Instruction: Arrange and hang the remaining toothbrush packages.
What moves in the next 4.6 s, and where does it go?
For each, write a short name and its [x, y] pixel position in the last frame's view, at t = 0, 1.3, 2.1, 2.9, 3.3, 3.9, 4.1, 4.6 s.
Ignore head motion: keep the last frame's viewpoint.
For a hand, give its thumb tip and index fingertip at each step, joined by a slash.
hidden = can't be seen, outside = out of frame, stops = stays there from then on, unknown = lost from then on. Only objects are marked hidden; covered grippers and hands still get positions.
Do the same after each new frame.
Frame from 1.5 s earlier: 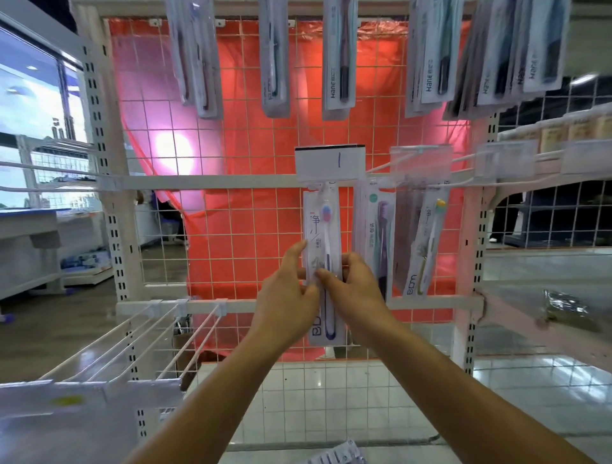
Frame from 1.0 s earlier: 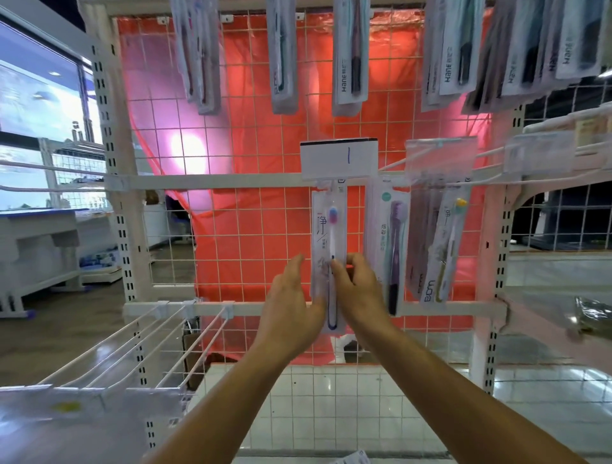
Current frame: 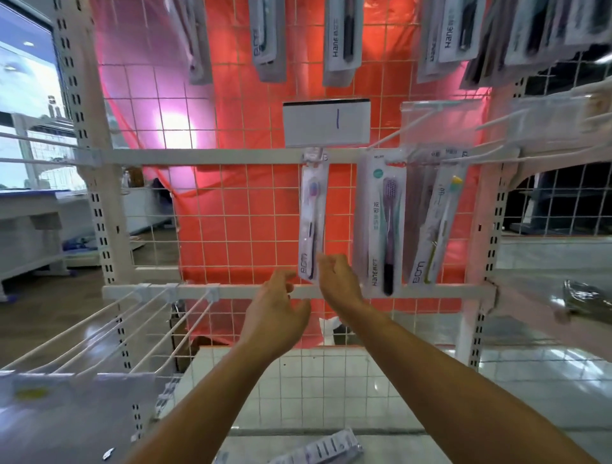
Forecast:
BDM toothbrush package with red-and-white brush: hidden outside outside [300, 441] [281, 447] [277, 404] [273, 391] [288, 368]
Hane toothbrush package with pink-and-black brush: hidden outside outside outside outside [304, 445] [304, 425] [314, 400]
left hand: [310, 293]/[301, 268] outside/[309, 461] outside outside outside [299, 452]/[279, 439] [287, 430]/[274, 427] [288, 429]/[287, 407]
right hand: [322, 251]/[317, 263] outside outside outside [305, 463]/[302, 460] [304, 429]/[311, 403] [304, 412]/[312, 390] [299, 395]/[321, 367]

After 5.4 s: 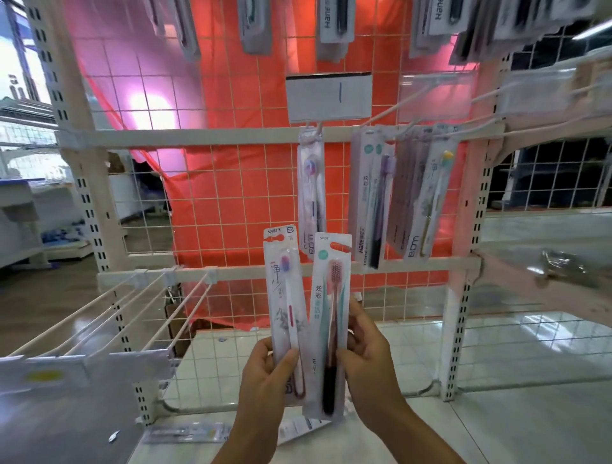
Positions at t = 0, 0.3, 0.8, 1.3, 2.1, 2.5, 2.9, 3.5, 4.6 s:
BDM toothbrush package with red-and-white brush: [286, 314] [273, 304] [215, 236] [145, 21] outside outside outside outside outside
Hane toothbrush package with pink-and-black brush: [329, 325] [307, 311] [256, 241] outside outside outside outside outside outside
left hand: [295, 347]/[293, 339] [282, 342]/[278, 331] [236, 272]/[228, 265] [156, 50]/[158, 41] outside outside outside outside outside
right hand: [336, 344]/[330, 298] [315, 320]/[304, 297] [269, 246]/[252, 219] [196, 4]/outside outside outside outside outside outside

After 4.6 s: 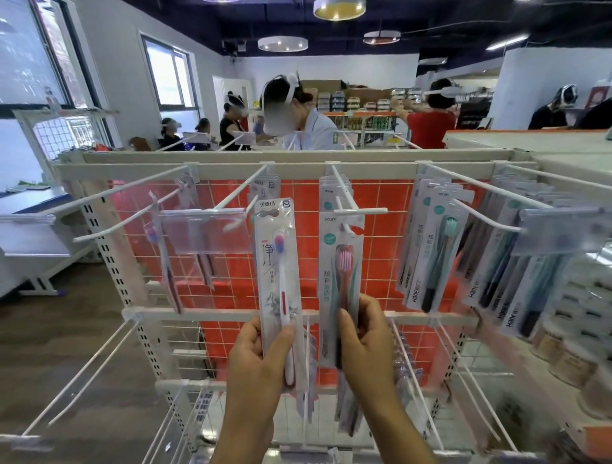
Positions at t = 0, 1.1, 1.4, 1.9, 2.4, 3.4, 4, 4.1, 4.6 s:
BDM toothbrush package with red-and-white brush: [279, 292] [313, 286] [325, 306] [254, 311] [145, 325] [179, 250] [196, 242] [197, 242] [194, 238]
Hane toothbrush package with pink-and-black brush: [340, 290] [335, 251] stops
left hand: [293, 323]/[290, 310] [328, 327]/[325, 309] [340, 348]/[342, 327] [260, 356]/[246, 333] [144, 365]/[122, 343] [176, 280]/[169, 274] [192, 260]/[189, 272] [195, 265]/[175, 260] [188, 312]/[156, 291]
right hand: [337, 306]/[334, 303] [335, 304]/[330, 290] [340, 328]/[339, 312] [255, 338]/[252, 326] [144, 340]/[131, 342] [188, 310]/[180, 304] [205, 328]/[192, 326] [204, 330]/[191, 329] [198, 356]/[186, 354]

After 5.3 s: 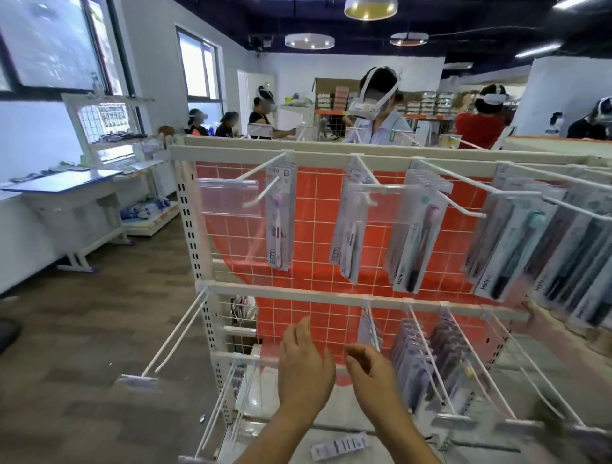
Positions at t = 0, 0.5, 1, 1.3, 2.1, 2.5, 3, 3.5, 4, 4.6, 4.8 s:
BDM toothbrush package with yellow-and-green bristles: hidden [255, 438] [255, 438] [255, 438] [255, 438] [255, 438] [261, 445] outside outside outside outside
BDM toothbrush package with red-and-white brush: [339, 446] [339, 446] [339, 446] [339, 446] [339, 446] [339, 446] [339, 453] outside outside outside outside
left hand: [327, 342]/[307, 310] [367, 414]/[358, 383] outside/[393, 461] outside outside/[284, 454] [267, 453]/[272, 429] [271, 452]/[276, 441] outside outside outside outside
right hand: [346, 355]/[340, 345] [385, 420]/[376, 412] outside outside outside/[326, 460] [331, 457]/[328, 433] [332, 459]/[326, 451] outside outside outside outside

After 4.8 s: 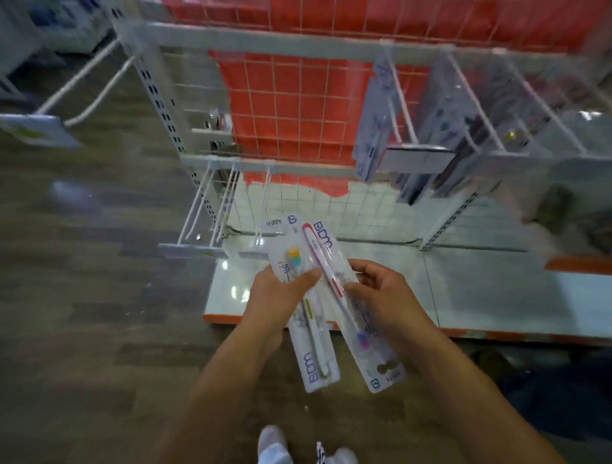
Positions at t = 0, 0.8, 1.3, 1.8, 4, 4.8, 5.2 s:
BDM toothbrush package with yellow-and-green bristles: [301, 304] [319, 234] [319, 208] [403, 203] [512, 179] [497, 159] [490, 150]
BDM toothbrush package with red-and-white brush: [351, 306] [356, 262] [331, 253] [401, 236] hidden hidden [490, 253]
left hand: [317, 274]/[313, 266] [340, 178]/[333, 176] [350, 152]/[341, 135] [424, 193]/[402, 170] [521, 189]/[508, 192] unknown
right hand: [340, 283]/[332, 265] [367, 214]/[355, 200] [331, 196]/[335, 156] [418, 209]/[441, 173] unknown

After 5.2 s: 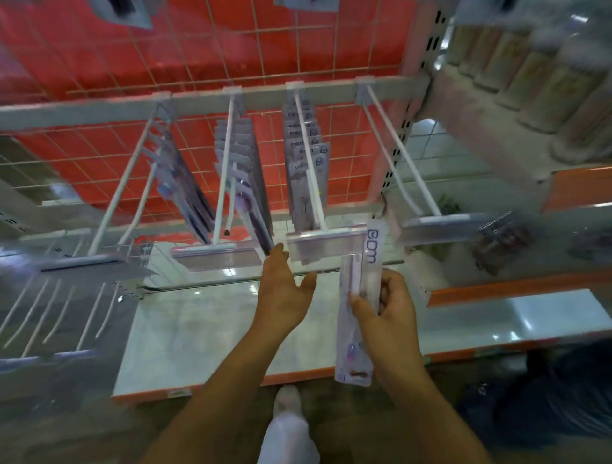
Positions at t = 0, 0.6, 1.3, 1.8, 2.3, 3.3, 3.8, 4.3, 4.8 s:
BDM toothbrush package with red-and-white brush: [360, 301] [388, 381] [307, 288] [193, 269] [14, 200] outside outside hidden hidden
left hand: [315, 268]/[287, 244] [353, 364]/[370, 402] [235, 363]/[273, 341] [162, 265]/[208, 213] outside outside outside unknown
right hand: [346, 283]/[359, 266] [381, 346]/[397, 321] [308, 286]/[421, 173] [206, 310]/[169, 264] outside outside outside outside unknown

